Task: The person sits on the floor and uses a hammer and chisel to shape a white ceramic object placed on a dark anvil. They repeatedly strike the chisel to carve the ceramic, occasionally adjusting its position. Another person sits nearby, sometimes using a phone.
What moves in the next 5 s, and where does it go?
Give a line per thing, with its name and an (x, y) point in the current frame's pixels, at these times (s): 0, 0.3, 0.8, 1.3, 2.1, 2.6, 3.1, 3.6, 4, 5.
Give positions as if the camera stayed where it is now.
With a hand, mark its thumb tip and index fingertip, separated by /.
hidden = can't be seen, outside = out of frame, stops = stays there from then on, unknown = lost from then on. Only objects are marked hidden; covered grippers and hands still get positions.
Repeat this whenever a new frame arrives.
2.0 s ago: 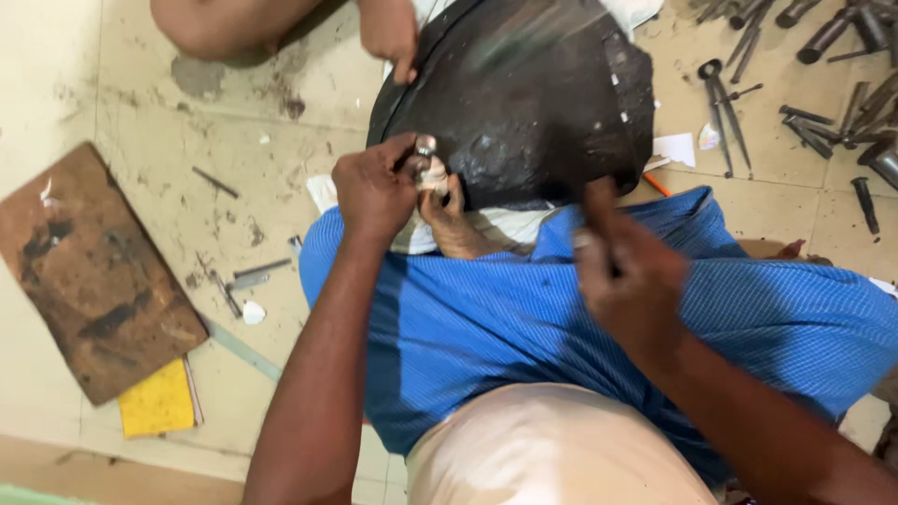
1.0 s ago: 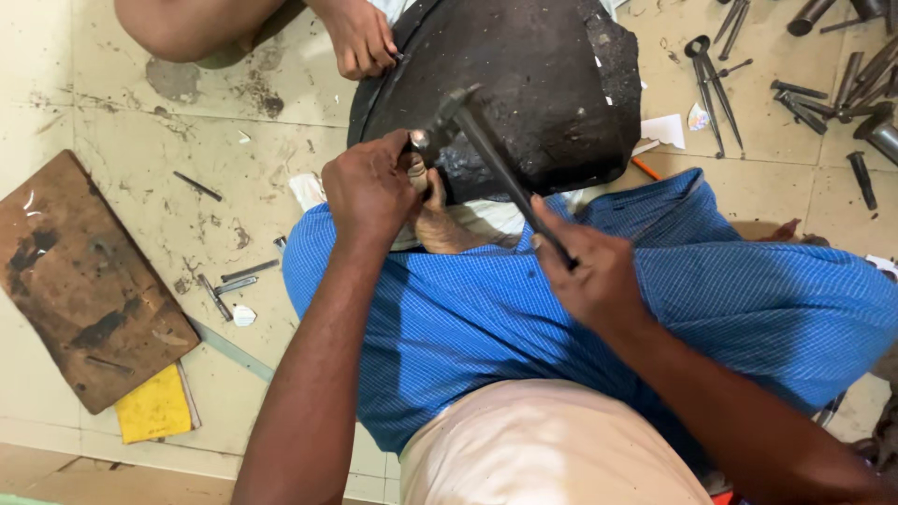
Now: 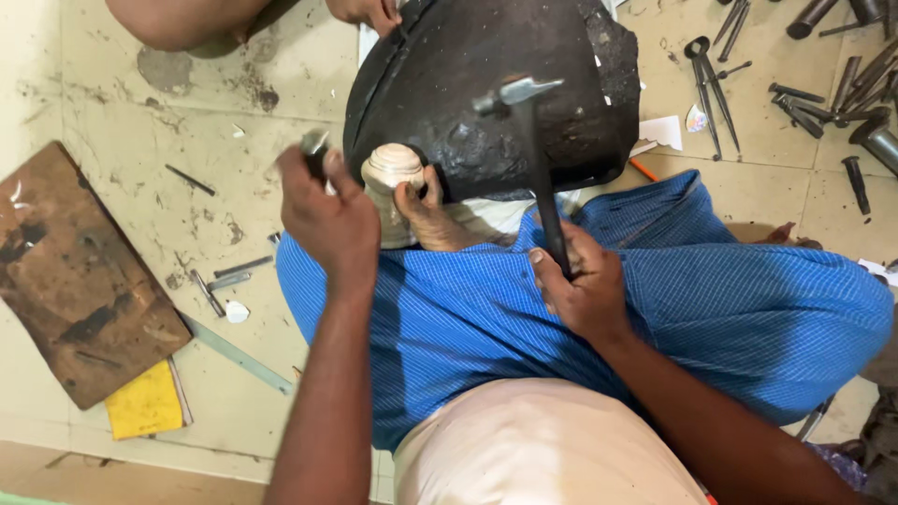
metal hammer with dark handle: (539, 175) (466, 108) (436, 112) (428, 112) (564, 152) (563, 168) (459, 171) (501, 126) (541, 84) (520, 170)
short steel chisel: (317, 154) (345, 190) (378, 194) (383, 202) (334, 180) (386, 165) (382, 164) (390, 162) (396, 168) (401, 160)
white carved ceramic piece: (391, 185) (391, 185) (395, 249) (390, 246) (366, 247) stops
left hand: (345, 158)/(327, 150) (359, 192)/(338, 188) (377, 189)/(368, 185) (391, 210)/(375, 198) (337, 182)/(338, 160) (382, 170)/(389, 153) (380, 168)/(391, 151) (384, 172)/(387, 151) (388, 169)/(390, 146) (397, 165)/(394, 145)
right hand: (532, 253)/(533, 226) (461, 172)/(462, 155) (432, 184)/(441, 149) (415, 178)/(433, 147) (563, 220)/(575, 210) (585, 235)/(590, 195) (519, 184)/(501, 138) (566, 156)/(544, 95) (570, 206)/(553, 133) (567, 227)/(563, 174)

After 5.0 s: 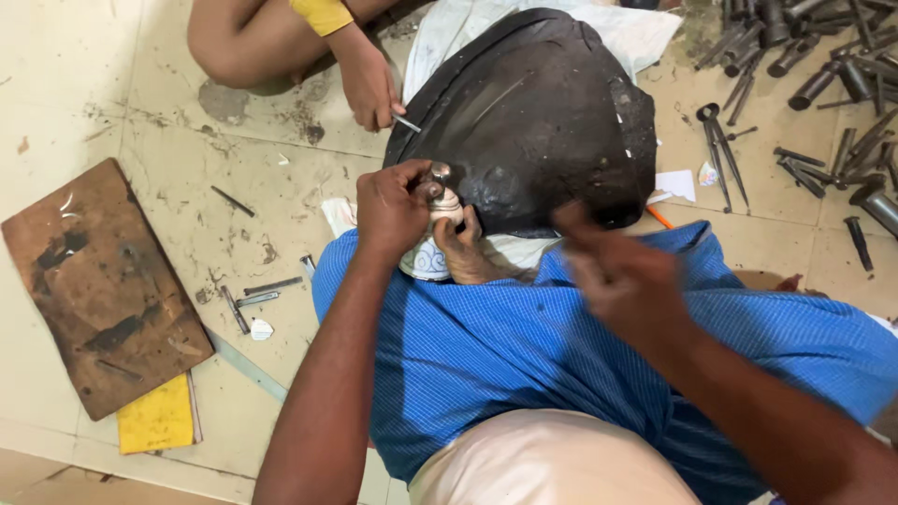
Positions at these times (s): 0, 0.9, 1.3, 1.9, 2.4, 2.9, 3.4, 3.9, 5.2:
metal hammer with dark handle: (550, 189) (513, 213) (555, 208) (480, 152) (477, 74) (470, 183) (510, 150) (525, 151) (423, 145)
short steel chisel: (438, 180) (444, 183) (449, 170) (397, 179) (411, 175) (412, 176) (416, 183) (411, 174) (363, 210)
white carved ceramic piece: (435, 231) (435, 231) (435, 231) (435, 231) (435, 231) (435, 231) (435, 231) (435, 231) (409, 227)
left hand: (433, 184)/(432, 166) (444, 191)/(439, 166) (438, 187)/(439, 169) (399, 181)/(401, 167) (409, 184)/(414, 165) (410, 183)/(408, 163) (409, 188)/(408, 168) (404, 183)/(403, 168) (373, 212)/(362, 204)
right hand: (589, 242)/(590, 193) (549, 271)/(553, 228) (556, 273)/(569, 229) (540, 219)/(532, 165) (454, 158)/(437, 82) (523, 232)/(498, 177) (546, 210)/(536, 166) (542, 232)/(537, 184) (438, 196)/(443, 178)

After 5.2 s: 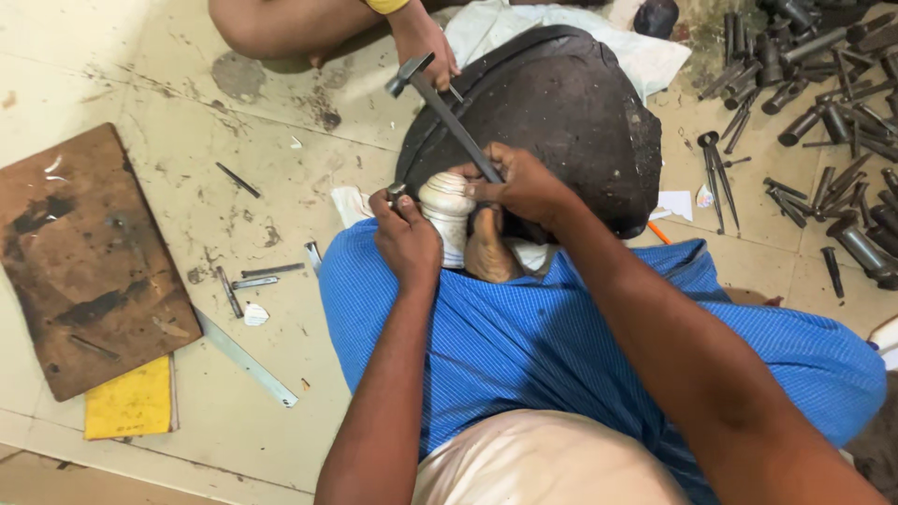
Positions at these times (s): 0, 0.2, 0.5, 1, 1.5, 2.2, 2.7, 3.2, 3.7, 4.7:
metal hammer with dark handle: (463, 137) (487, 123) (490, 122) (495, 132) (598, 196) (679, 127) (585, 144) (603, 144) (608, 170) (553, 178)
short steel chisel: (396, 195) (413, 188) (441, 199) (402, 177) (428, 154) (463, 159) (460, 168) (472, 169) (474, 164) (450, 165)
white carved ceramic piece: (446, 215) (459, 213) (460, 200) (453, 216) stops
left hand: (406, 198)/(395, 190) (416, 194)/(409, 186) (442, 212)/(430, 195) (406, 180)/(397, 177) (435, 170)/(434, 142) (457, 168)/(464, 153) (460, 170)/(464, 151) (459, 174)/(460, 154) (468, 175)/(464, 157) (448, 171)/(451, 153)
right hand: (473, 189)/(478, 172) (482, 195)/(493, 170) (473, 184)/(486, 166) (492, 185)/(498, 163) (589, 246)/(594, 230) (667, 192)/(690, 138) (623, 205)/(607, 167) (631, 204)/(639, 146) (604, 241)/(609, 191) (588, 237)/(581, 178)

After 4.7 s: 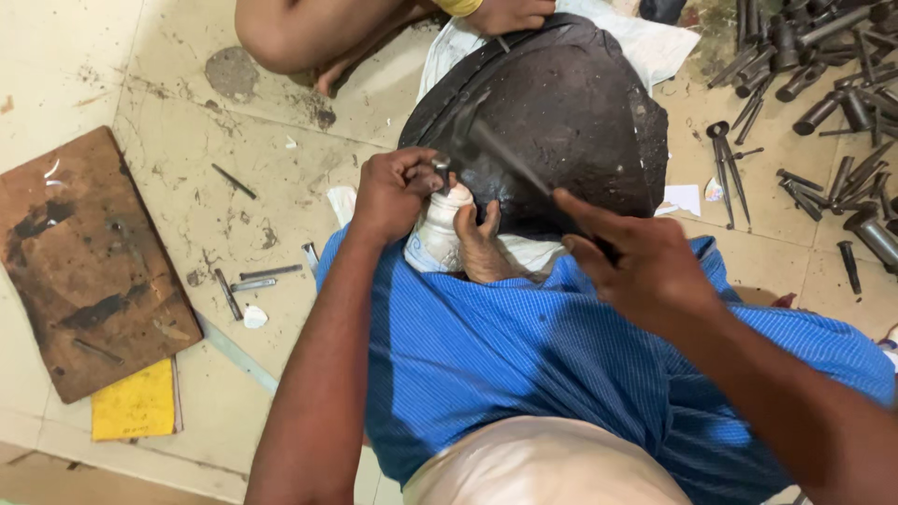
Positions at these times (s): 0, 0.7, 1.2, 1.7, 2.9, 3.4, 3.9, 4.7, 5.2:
metal hammer with dark handle: (540, 187) (587, 175) (569, 197) (566, 232) (656, 297) (574, 236) stops
short steel chisel: (442, 173) (459, 171) (462, 176) (412, 148) (386, 206) (401, 205) (417, 203) (388, 204) (371, 204)
white carved ceramic piece: (439, 230) (439, 230) (439, 230) (439, 230) (439, 230) (450, 206) (451, 220) stops
left hand: (440, 178)/(443, 160) (449, 181)/(451, 162) (463, 184)/(458, 164) (412, 159)/(408, 137) (420, 201)/(403, 181) (478, 225)/(424, 181) (470, 222)/(446, 163) (458, 215)/(432, 218) (402, 201)/(388, 189)
right hand: (577, 248)/(569, 187) (593, 251)/(598, 196) (581, 263)/(584, 210) (577, 267)/(574, 231) (835, 481)/(813, 449) (583, 293)/(568, 285) (584, 294)/(569, 284) (577, 239)/(572, 223) (577, 239)/(571, 227)

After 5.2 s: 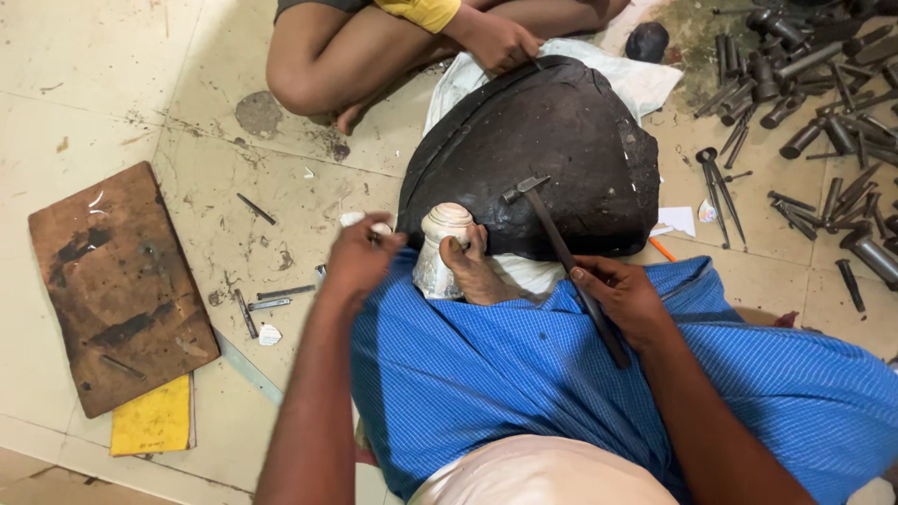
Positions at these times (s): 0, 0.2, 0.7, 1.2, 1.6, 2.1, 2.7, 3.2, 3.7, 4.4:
metal hammer with dark handle: (572, 269) (576, 269) (600, 241) (654, 172) (570, 203) (600, 182) (570, 213) (642, 169) (636, 179) (550, 212)
short steel chisel: (376, 236) (396, 200) (450, 193) (458, 200) (457, 196) (462, 200) (469, 197) (463, 191) (459, 197) (472, 186)
left hand: (405, 233)/(393, 222) (402, 214)/(403, 189) (453, 204)/(455, 179) (455, 210)/(457, 161) (455, 204)/(454, 153) (461, 211)/(457, 161) (472, 206)/(460, 163) (462, 200)/(457, 153) (456, 203)/(457, 156) (476, 196)/(465, 151)
right hand: (575, 273)/(569, 262) (568, 273)/(563, 271) (598, 271)/(598, 244) (659, 246)/(679, 194) (595, 265)/(595, 209) (634, 236)/(618, 244) (586, 271)/(585, 222) (654, 243)/(662, 191) (624, 247)/(633, 187) (580, 274)/(579, 227)

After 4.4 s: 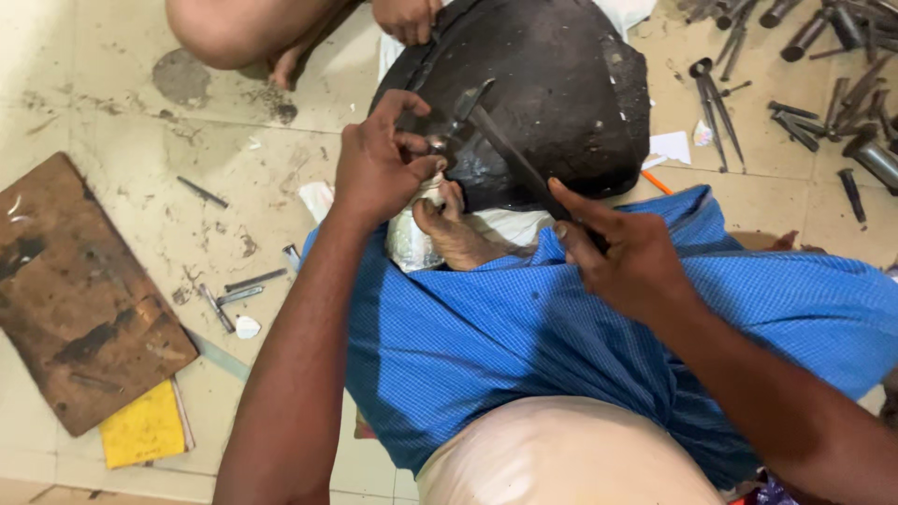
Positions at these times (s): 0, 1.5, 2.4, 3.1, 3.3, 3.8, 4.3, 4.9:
metal hammer with dark handle: (526, 171) (572, 232) (573, 228) (573, 221) (595, 206) (649, 138) (586, 82) (489, 139)
short steel chisel: (436, 151) hidden hidden (350, 241) (380, 237) (406, 165) (417, 157) (423, 154)
white carved ceramic piece: (417, 224) (454, 192) (471, 167) (465, 178) stops
left hand: (443, 163)/(423, 112) (481, 214)/(426, 141) (512, 191)/(432, 140) (381, 252)/(357, 199) (375, 240)/(371, 205) (412, 165)/(401, 136) (430, 157)/(404, 131) (433, 157)/(397, 129)
right hand: (566, 235)/(560, 184) (588, 229)/(569, 214) (582, 232)/(565, 218) (587, 226)/(571, 207) (594, 215)/(579, 200) (704, 217)/(688, 146) (660, 178)/(650, 76) (593, 159)/(520, 109)

